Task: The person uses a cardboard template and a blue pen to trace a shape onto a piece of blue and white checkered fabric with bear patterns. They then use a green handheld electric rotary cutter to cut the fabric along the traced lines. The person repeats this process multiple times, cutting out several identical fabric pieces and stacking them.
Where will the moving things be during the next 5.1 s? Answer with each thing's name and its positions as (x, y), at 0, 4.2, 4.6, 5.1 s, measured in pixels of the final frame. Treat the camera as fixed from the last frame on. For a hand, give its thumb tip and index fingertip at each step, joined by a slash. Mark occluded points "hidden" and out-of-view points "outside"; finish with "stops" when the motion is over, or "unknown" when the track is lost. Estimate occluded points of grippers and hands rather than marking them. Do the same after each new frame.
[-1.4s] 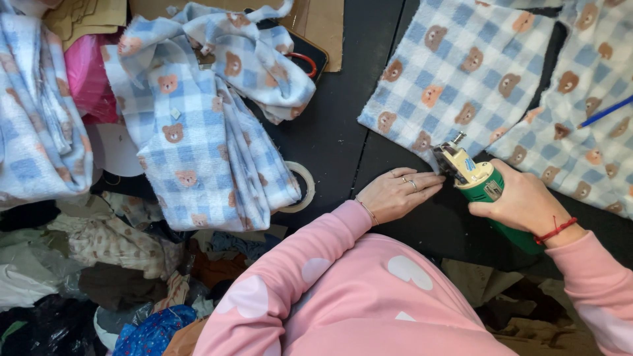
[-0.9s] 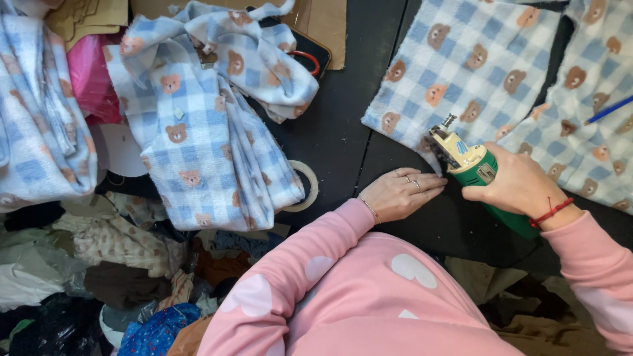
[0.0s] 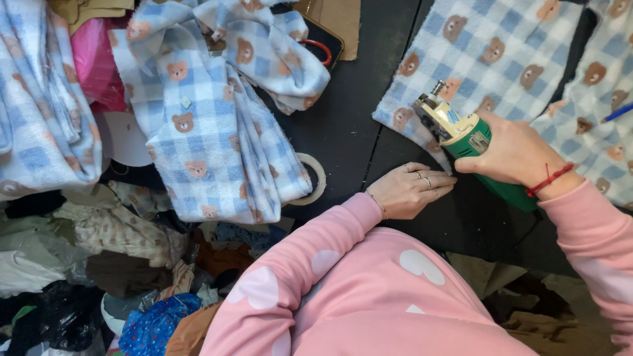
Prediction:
wide stack of cut checkered fabric pieces: (196, 148) (310, 148) (321, 165) (321, 165)
long folded bundle of checkered fabric pieces: hidden (223, 208) (211, 186) (231, 159)
left hand: (430, 196)/(451, 187) (213, 328)/(215, 296) (148, 199)/(127, 180) (217, 219)/(177, 188)
right hand: (459, 165)/(475, 120) (209, 195)/(236, 95) (249, 200)/(255, 192) (256, 174)/(258, 167)

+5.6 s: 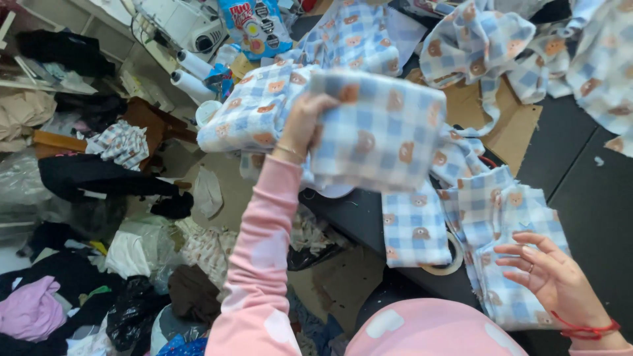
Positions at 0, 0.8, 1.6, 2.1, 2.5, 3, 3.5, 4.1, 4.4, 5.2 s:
large sheet of checkered bear fabric: (605, 79) (605, 79) (605, 79) (605, 79) (605, 79) (605, 79) outside outside outside outside
wide stack of cut checkered fabric pieces: (516, 247) (518, 266) (504, 214) (388, 212) stops
long folded bundle of checkered fabric pieces: (376, 131) (352, 63) (352, 63) (352, 63) (352, 63) hidden hidden hidden hidden hidden
narrow stack of checkered fabric pieces: (415, 225) (415, 225) (369, 212) hidden hidden hidden hidden hidden hidden hidden
left hand: (331, 98)/(337, 96) (382, 185)/(379, 175) (357, 228)/(347, 209) (331, 212)/(331, 204) (481, 239)/(485, 234) (614, 312)/(608, 287) (607, 317)/(578, 297) (515, 285)/(496, 273) (529, 270)/(520, 251) outside
right hand: (532, 248)/(514, 237) (558, 297)/(573, 295) (531, 253)/(515, 210) (438, 278)/(434, 261) outside outside outside outside outside unknown

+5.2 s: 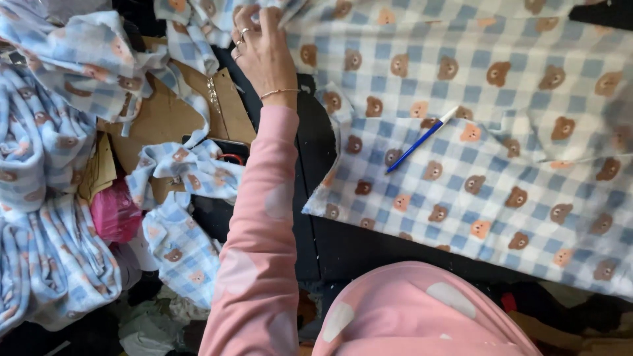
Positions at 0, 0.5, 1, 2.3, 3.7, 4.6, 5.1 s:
blue pen with white end: (422, 139) (407, 144) (540, 118) (406, 157) (394, 134) (380, 148) (378, 150)
large sheet of checkered bear fabric: (470, 138) (464, 116) (454, 115) (415, 92) (365, 71) stops
left hand: (277, 23)/(272, 14) (360, 121)/(350, 96) (334, 136)/(323, 123) (309, 165)/(300, 168) (59, 123)/(56, 126) (95, 127)/(93, 130) outside

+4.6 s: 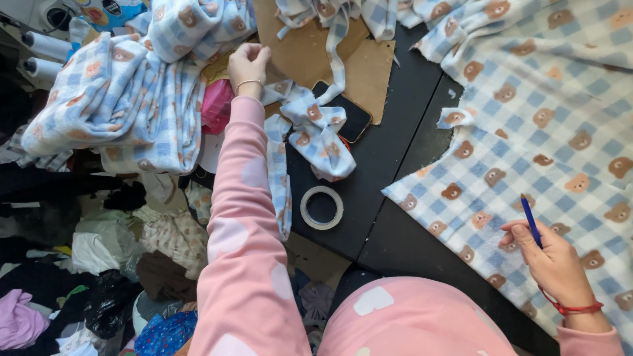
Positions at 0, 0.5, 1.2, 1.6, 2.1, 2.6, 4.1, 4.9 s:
blue pen with white end: (532, 222) (530, 223) (577, 249) (608, 267) (562, 262) (535, 249) (563, 229) (565, 225)
brown cardboard sleeve template: hidden (272, 41) (435, 201) (523, 215) (505, 215) (496, 203) (486, 196) (495, 198)
left hand: (267, 50)/(261, 51) outside/(204, 4) (410, 163)/(414, 170) (469, 167)/(474, 158) (442, 202)/(434, 196) (437, 179)/(431, 173) (426, 184)/(414, 180) (442, 202)/(456, 189)
right hand: (517, 228)/(504, 230) (515, 227)/(502, 230) (520, 248)/(537, 223) (554, 250)/(564, 251) (530, 257)/(542, 254) (520, 247)/(522, 255) (542, 229)/(543, 229) (548, 234)/(567, 228)

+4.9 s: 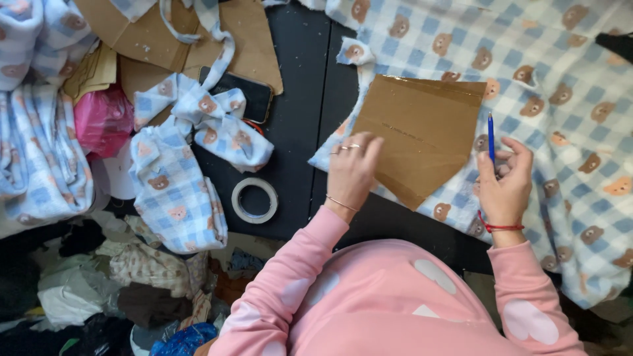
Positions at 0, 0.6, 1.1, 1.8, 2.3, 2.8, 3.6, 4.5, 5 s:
blue pen with white end: (492, 143) (511, 147) (499, 156) (443, 239) (382, 172) (438, 197) (420, 46) (578, 129) (522, 175)
brown cardboard sleeve template: (417, 136) (407, 140) (408, 140) (411, 134) (419, 127) (406, 126) (408, 132) (427, 135) (339, 95)
left hand: (370, 156)/(378, 139) (421, 183)/(469, 114) (421, 189)/(474, 113) (418, 174)/(463, 116) (355, 147)/(365, 151) (352, 153)/(360, 152) (365, 164)/(369, 152) (387, 128)/(380, 93) (286, 96)/(282, 94)
right hand: (478, 157)/(494, 146) (492, 136)/(501, 129) (490, 149)/(494, 140) (428, 231)/(431, 223) (373, 172)/(366, 163) (424, 192)/(422, 182) (401, 59)/(403, 56) (549, 131)/(546, 137) unknown

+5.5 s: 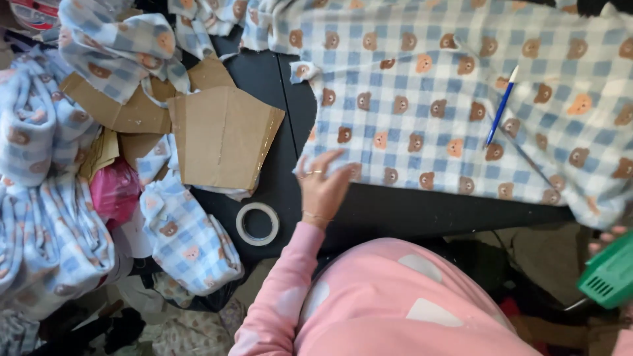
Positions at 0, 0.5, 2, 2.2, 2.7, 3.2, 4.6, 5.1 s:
green electric rotary cutter: hidden (420, 262) (413, 224) (417, 215) (439, 191) (463, 159) (471, 89) (503, 54)
left hand: (342, 173)/(346, 168) (371, 193)/(381, 186) (366, 198)/(376, 191) (365, 197)/(376, 190) (366, 193)/(378, 186) (371, 188)/(384, 181) (370, 180)/(376, 174) (368, 182)/(368, 181)

